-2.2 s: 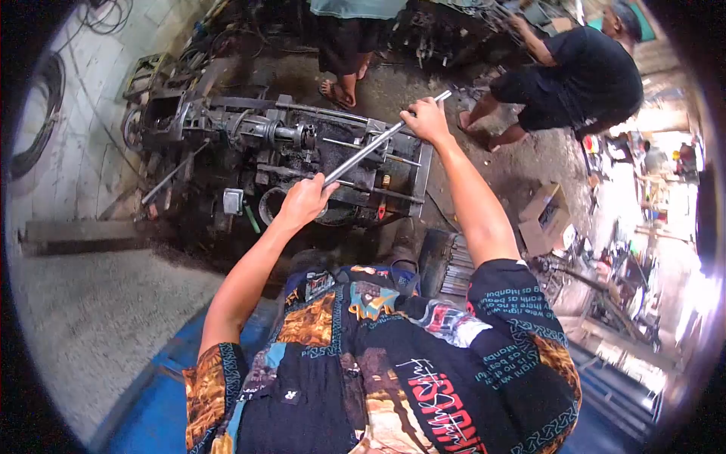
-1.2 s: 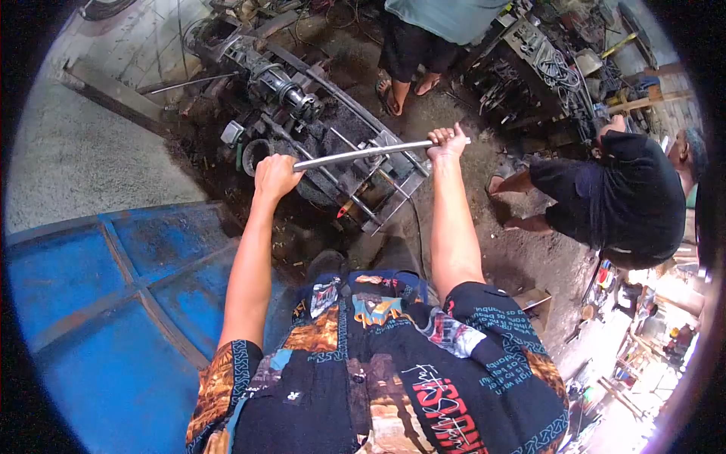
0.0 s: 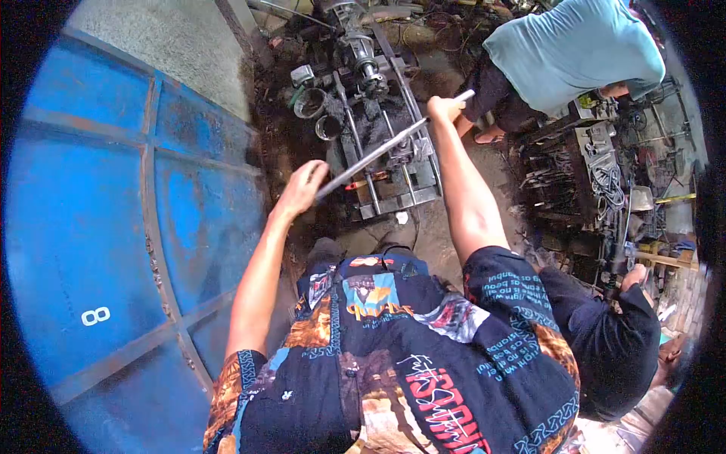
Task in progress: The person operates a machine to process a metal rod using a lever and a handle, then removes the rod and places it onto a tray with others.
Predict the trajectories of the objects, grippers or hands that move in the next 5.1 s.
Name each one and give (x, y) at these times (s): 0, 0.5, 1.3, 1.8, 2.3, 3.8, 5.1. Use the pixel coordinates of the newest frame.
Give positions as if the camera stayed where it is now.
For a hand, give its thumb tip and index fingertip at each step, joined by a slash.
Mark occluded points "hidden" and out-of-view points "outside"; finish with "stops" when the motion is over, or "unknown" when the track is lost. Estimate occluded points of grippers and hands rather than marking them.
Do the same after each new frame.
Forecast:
long thick metal lever bar: (391, 143) (436, 159) (469, 152) (479, 184) stops
thin metal rod: (400, 157) (400, 157) (400, 157) (400, 157) (447, 181) (413, 218) (409, 174)
left hand: (324, 168)/(323, 165) (294, 118)/(302, 122) (355, 115)/(360, 124) (360, 123)/(362, 130) (374, 143)/(370, 143) (374, 159)/(371, 157) (342, 97)/(341, 105)
right hand: (440, 98)/(459, 103) (382, 147)/(394, 162) (471, 162)/(482, 149) (464, 188)/(473, 180) (460, 202)/(460, 199) (420, 225)/(421, 226) (405, 158)/(410, 156)

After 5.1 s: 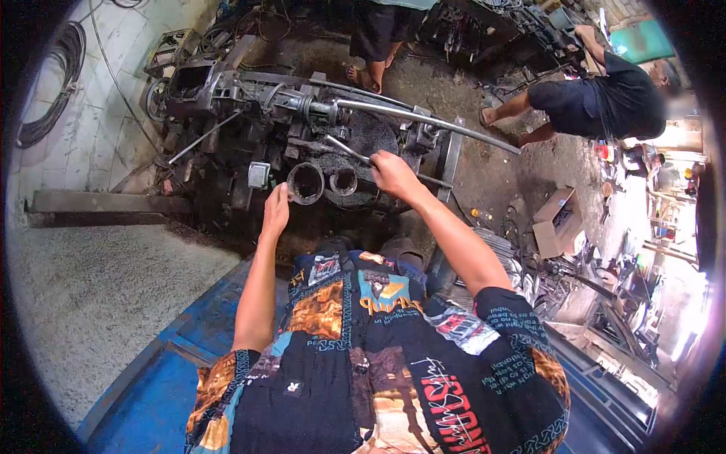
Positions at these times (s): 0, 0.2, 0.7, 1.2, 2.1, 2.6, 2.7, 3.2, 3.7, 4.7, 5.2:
thin metal rod: (383, 167) (371, 151) (372, 150) (420, 123) (482, 127) (480, 130) (480, 132) (514, 167) (572, 268) (500, 291) (488, 278)
left hand: (283, 185)/(287, 187) (281, 187)/(286, 190) (281, 191)/(286, 193) (274, 139)/(285, 131) (305, 96)/(323, 75) (313, 101)/(332, 81) (315, 103)/(334, 82) (387, 108)/(400, 99) (558, 207)/(557, 202) (530, 283)/(525, 279) (516, 279)/(510, 274)
right hand: (375, 170)/(375, 163) (363, 154)/(362, 147) (362, 154)/(367, 147) (409, 129)/(411, 127) (475, 125)/(472, 127) (479, 132)/(477, 126) (481, 134)/(480, 127) (515, 167)/(510, 165) (568, 263)/(563, 262) (506, 291)/(503, 292) (492, 279)/(489, 281)

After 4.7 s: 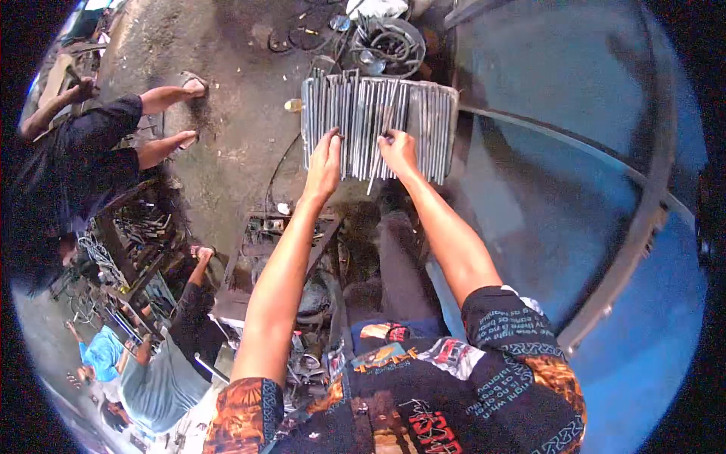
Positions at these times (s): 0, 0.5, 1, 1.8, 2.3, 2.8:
thin metal rod: (382, 145) (373, 131) hidden hidden hidden hidden
left hand: (334, 138)/(336, 130) (346, 131)/(345, 127) (359, 140)/(356, 136) (379, 158)/(374, 154) (371, 159)/(366, 155) (367, 163)/(362, 158)
right hand: (379, 137)/(386, 135) (371, 135)/(376, 135) (389, 131)/(392, 128) (440, 141)/(449, 132) (416, 136)/(424, 128) (413, 136)/(421, 132)

